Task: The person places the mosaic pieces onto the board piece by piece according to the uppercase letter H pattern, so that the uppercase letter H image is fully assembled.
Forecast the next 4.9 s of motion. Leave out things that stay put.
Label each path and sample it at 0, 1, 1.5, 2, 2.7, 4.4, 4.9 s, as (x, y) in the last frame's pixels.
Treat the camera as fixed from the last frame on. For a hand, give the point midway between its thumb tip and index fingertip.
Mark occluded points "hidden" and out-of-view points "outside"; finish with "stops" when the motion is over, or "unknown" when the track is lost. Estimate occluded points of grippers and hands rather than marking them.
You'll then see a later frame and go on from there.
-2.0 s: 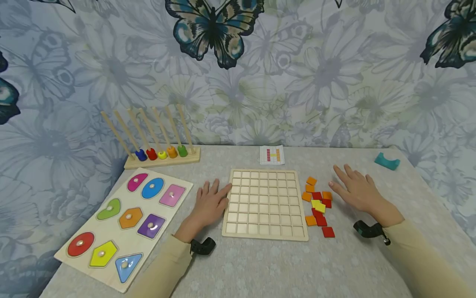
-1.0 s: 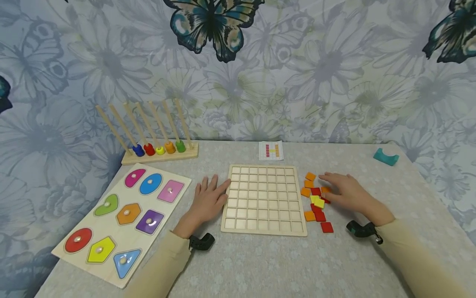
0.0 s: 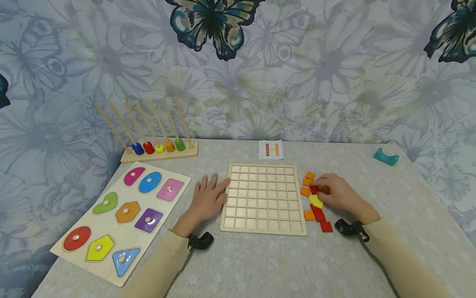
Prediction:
red square mosaic tile: (314, 190) (317, 189) (317, 190) (317, 190) (307, 179) (260, 171) (255, 172)
right hand: (309, 190) (310, 192) (311, 192) (311, 192) (300, 182) (253, 173) (248, 175)

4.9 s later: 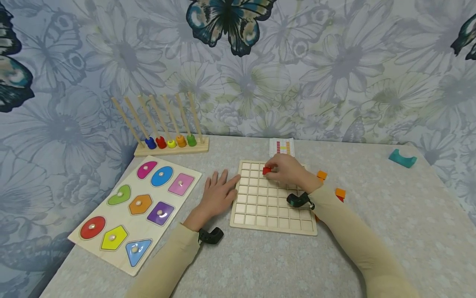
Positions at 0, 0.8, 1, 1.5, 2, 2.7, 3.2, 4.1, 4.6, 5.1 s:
right hand: (259, 173) (257, 175) (256, 174) (256, 174) (280, 174) (329, 197) (332, 202) stops

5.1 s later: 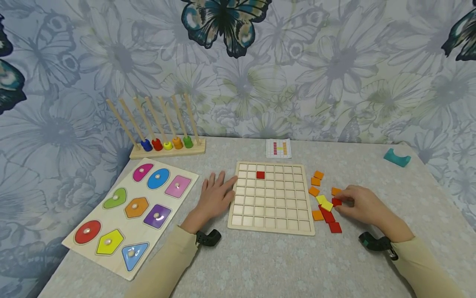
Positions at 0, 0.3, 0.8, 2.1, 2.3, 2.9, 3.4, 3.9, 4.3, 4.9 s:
red square mosaic tile: (337, 201) (337, 202) (337, 200) (337, 199) (339, 197) (314, 180) (291, 174) (275, 173) (266, 174) (261, 176)
right hand: (329, 206) (329, 205) (330, 203) (329, 201) (329, 198) (307, 183) (284, 177) (268, 176) (259, 176) (253, 178)

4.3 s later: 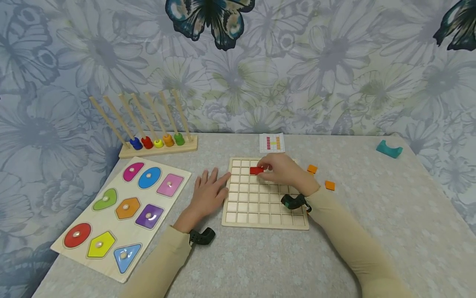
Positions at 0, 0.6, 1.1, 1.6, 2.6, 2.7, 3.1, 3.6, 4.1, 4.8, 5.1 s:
right hand: (252, 172) (246, 175) (246, 176) (246, 178) (247, 180) (247, 180) (247, 179) (278, 177) (304, 198) (317, 202) (314, 206)

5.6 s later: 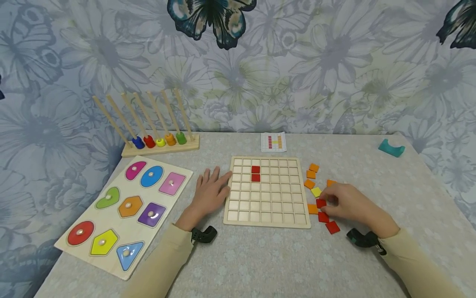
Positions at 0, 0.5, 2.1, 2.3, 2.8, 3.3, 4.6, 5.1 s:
red square mosaic tile: (321, 203) (323, 201) (290, 181) (284, 180) (268, 179) (259, 182) (256, 185) (255, 186)
right hand: (315, 206) (316, 205) (283, 184) (277, 182) (262, 181) (251, 185) stops

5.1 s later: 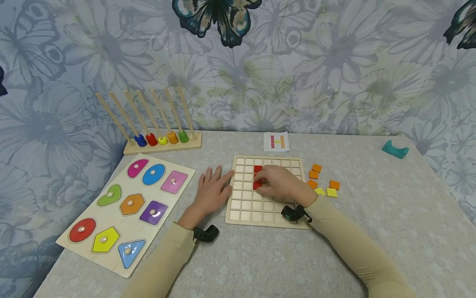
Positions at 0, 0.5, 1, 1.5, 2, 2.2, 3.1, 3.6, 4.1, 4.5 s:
red square mosaic tile: hidden hidden (326, 217) (327, 215) (328, 212) (328, 211) (298, 194) (275, 191) (266, 193) (263, 194)
right hand: (251, 187) (285, 186) (315, 213) (319, 218) (321, 215) (321, 213) (291, 198) (268, 194) (260, 195) (257, 196)

